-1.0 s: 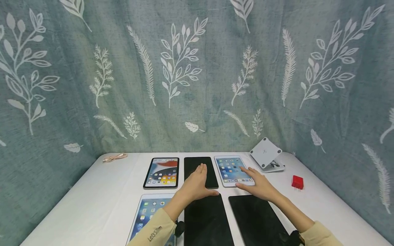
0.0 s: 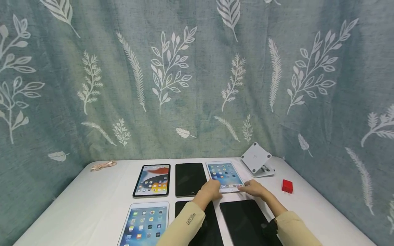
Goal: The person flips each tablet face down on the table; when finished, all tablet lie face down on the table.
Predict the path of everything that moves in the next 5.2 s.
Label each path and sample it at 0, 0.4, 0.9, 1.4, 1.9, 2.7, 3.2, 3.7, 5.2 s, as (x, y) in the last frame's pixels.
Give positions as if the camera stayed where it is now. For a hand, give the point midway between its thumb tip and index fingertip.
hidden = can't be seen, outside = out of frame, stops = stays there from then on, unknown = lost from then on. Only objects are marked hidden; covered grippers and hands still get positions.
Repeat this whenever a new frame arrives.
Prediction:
small white and gold tablet: (225, 176) (226, 173) (228, 167) (227, 170) (218, 173) (224, 178) (226, 180) stops
left hand: (223, 191) (222, 191) (230, 189) (236, 176) (221, 172) (224, 189) (223, 193) (220, 189) (186, 190)
right hand: (245, 184) (247, 176) (242, 164) (233, 165) (225, 182) (235, 189) (238, 192) (236, 188) (207, 188)

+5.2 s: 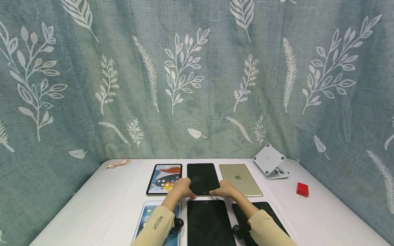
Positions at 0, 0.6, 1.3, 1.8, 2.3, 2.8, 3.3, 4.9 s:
small black and gray tablet: (203, 179) (203, 174) (209, 170) (206, 170) (201, 171) (196, 172) (197, 172) (206, 180)
left hand: (198, 190) (202, 189) (214, 190) (215, 179) (207, 166) (197, 170) (195, 178) (199, 191)
right hand: (219, 188) (220, 178) (221, 166) (215, 166) (208, 176) (203, 181) (206, 183) unknown

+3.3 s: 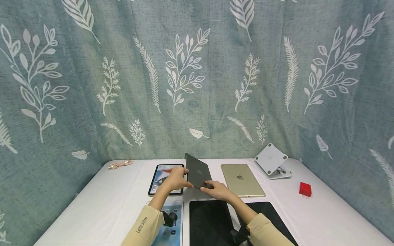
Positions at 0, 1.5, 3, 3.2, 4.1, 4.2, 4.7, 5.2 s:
small black and gray tablet: (198, 172) (207, 180) stops
small gray thin-bezel tablet: (167, 179) (167, 179) (167, 179) (168, 179) (178, 168) (178, 167) (175, 168) (170, 169)
left hand: (197, 178) (201, 191) (162, 191) (163, 191) (180, 189) (182, 188) (181, 170) (173, 164)

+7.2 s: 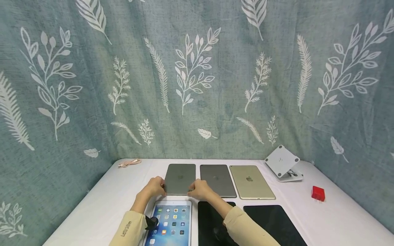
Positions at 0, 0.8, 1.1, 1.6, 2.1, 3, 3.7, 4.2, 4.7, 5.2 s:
large white and gold tablet: (169, 226) (169, 226) (169, 226) (169, 224) (172, 222) (182, 217) (167, 216) (163, 219) (164, 223) (169, 227)
left hand: (171, 190) (164, 211) (163, 213) (164, 212) (171, 210) (185, 208) (174, 188) (164, 189) (159, 196) (161, 208)
right hand: (193, 189) (196, 208) (195, 209) (194, 200) (194, 192) (188, 182) (177, 196) (174, 208) (181, 215) (189, 223)

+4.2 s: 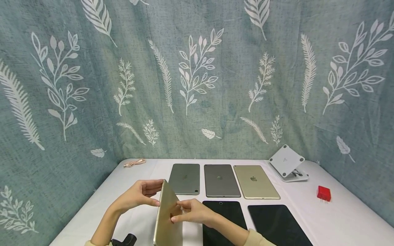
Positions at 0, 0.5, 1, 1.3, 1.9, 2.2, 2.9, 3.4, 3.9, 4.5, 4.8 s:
large white and gold tablet: (168, 218) (168, 222) (174, 226) stops
large black and gray tablet: (225, 227) (225, 227) (225, 227) (225, 227) (225, 227) (225, 227) (225, 227) (225, 227) (225, 227) (225, 220) (228, 219)
left hand: (169, 188) (164, 195) (166, 207) (167, 211) (175, 212) (194, 203) (212, 213) (210, 215) (210, 213) (210, 213) (215, 214)
right hand: (179, 207) (185, 214) (194, 221) (195, 222) (196, 219) (203, 209) (236, 203) (241, 210) (240, 203) (239, 188) (240, 185)

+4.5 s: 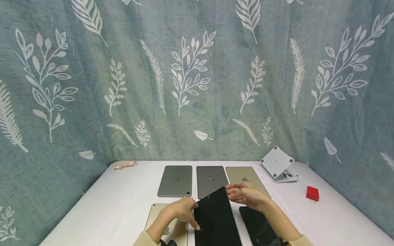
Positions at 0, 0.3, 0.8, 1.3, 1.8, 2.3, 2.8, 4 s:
large black and gray tablet: (217, 221) (220, 220) (221, 219) (214, 216) (203, 216) (199, 217) (196, 223) (217, 229)
left hand: (202, 214) (207, 215) (214, 217) (215, 202) (204, 193) (200, 189) (189, 197) (204, 215)
right hand: (231, 189) (232, 186) (229, 183) (218, 191) (209, 203) (210, 209) (209, 213) (229, 215)

